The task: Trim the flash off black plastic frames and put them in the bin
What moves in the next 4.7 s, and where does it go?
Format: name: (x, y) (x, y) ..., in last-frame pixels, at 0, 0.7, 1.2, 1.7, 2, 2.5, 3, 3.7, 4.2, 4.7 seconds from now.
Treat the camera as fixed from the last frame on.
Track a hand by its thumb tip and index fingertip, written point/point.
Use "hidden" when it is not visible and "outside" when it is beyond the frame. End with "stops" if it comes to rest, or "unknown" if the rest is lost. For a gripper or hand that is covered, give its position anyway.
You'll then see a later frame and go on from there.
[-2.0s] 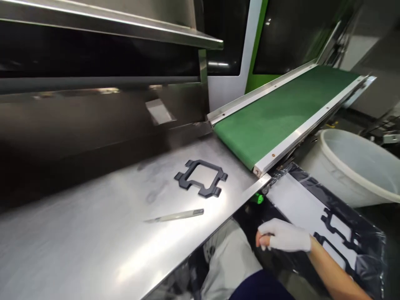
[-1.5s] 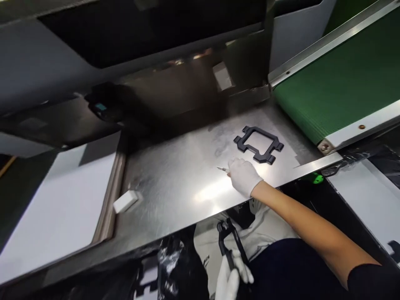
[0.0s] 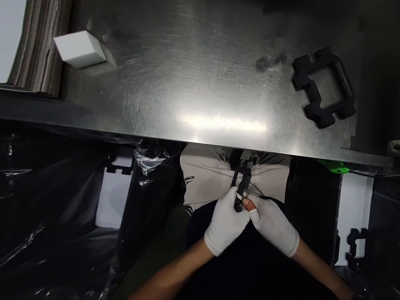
black plastic frame: (243, 181) (237, 178) (240, 190) (223, 186) (207, 180) (216, 196) (215, 195) (215, 194) (213, 191) (167, 175)
trimming knife: (243, 199) (246, 197) (269, 184) (258, 193) (255, 194) (240, 212) (237, 208) (237, 207) (250, 197) (304, 161)
left hand: (247, 203)/(244, 203) (241, 204)/(242, 197) (232, 202)/(235, 188) unknown
right hand: (243, 199)/(243, 212) (247, 199)/(255, 213) (252, 184)/(251, 181) (236, 196)/(242, 191) (256, 198)/(246, 201) (239, 211)/(247, 219) (240, 208)/(244, 216) (239, 207)/(242, 215) (251, 201)/(249, 206) (290, 161)/(286, 163)

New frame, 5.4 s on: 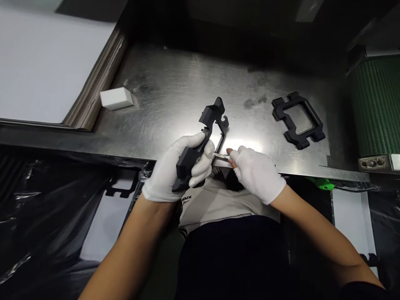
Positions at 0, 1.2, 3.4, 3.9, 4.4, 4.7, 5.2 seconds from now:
black plastic frame: (201, 146) (216, 174) (96, 236) stops
black plastic frame: (298, 120) (298, 120) (293, 119) (313, 115) (173, 212) (197, 209) (228, 201)
trimming knife: (225, 157) (263, 130) (263, 130) (263, 130) (263, 130) (254, 125) (281, 143)
left hand: (206, 134)/(210, 157) (186, 163)/(199, 176) (100, 211)/(115, 216) (229, 205)/(233, 207) (195, 236)/(208, 234) (221, 224)/(216, 221) (240, 220)/(234, 223)
right hand: (231, 160)/(230, 157) (238, 162)/(227, 162) (289, 145)/(298, 130) (299, 144)/(310, 127) (195, 249)/(193, 241) (259, 127)/(260, 126) (284, 148)/(287, 146)

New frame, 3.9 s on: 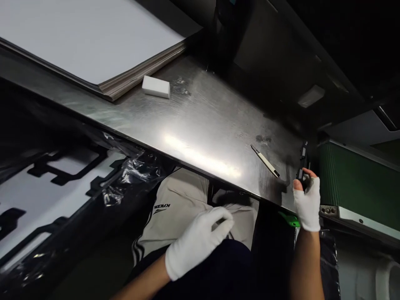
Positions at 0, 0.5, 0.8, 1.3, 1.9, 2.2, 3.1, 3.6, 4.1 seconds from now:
black plastic frame: (304, 165) (184, 212) (202, 216) (224, 218) (218, 218) (221, 216) (220, 219) (221, 219) (223, 222)
trimming knife: (266, 162) (266, 162) (258, 156) (273, 177) (275, 213) (222, 236) (223, 234) (222, 238) (224, 239)
left hand: (234, 219)/(231, 224) (195, 246)/(199, 250) (220, 238)/(208, 237) (229, 242)/(222, 243) (217, 248)/(216, 246) (218, 252)/(221, 249) (220, 251)/(219, 251) (220, 253)/(217, 254) (222, 253)/(218, 256)
right hand: (292, 182)/(299, 172) (219, 248)/(203, 246) (262, 159)/(262, 159) (275, 182)/(277, 181) (270, 212)/(266, 217) (220, 234)/(225, 256) (223, 233)/(226, 259) (223, 236)/(228, 262) (224, 236)/(229, 262)

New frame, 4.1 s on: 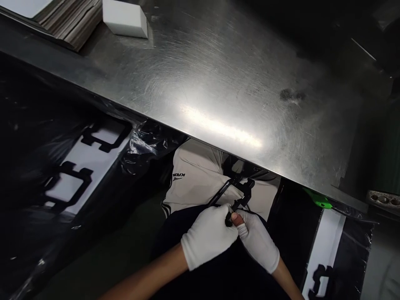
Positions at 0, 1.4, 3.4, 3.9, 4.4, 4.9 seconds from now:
black plastic frame: (233, 196) (206, 199) hidden (263, 122) (266, 124) (265, 126)
trimming knife: (233, 212) (225, 222) (319, 189) (253, 149) (273, 137) (259, 143)
left hand: (232, 222)/(227, 226) (221, 219)/(213, 219) unknown
right hand: (232, 211)/(238, 232) (227, 223)/(233, 237) (312, 191)/(302, 191) (256, 154)/(251, 147) (277, 143)/(269, 143) (265, 148)/(256, 148)

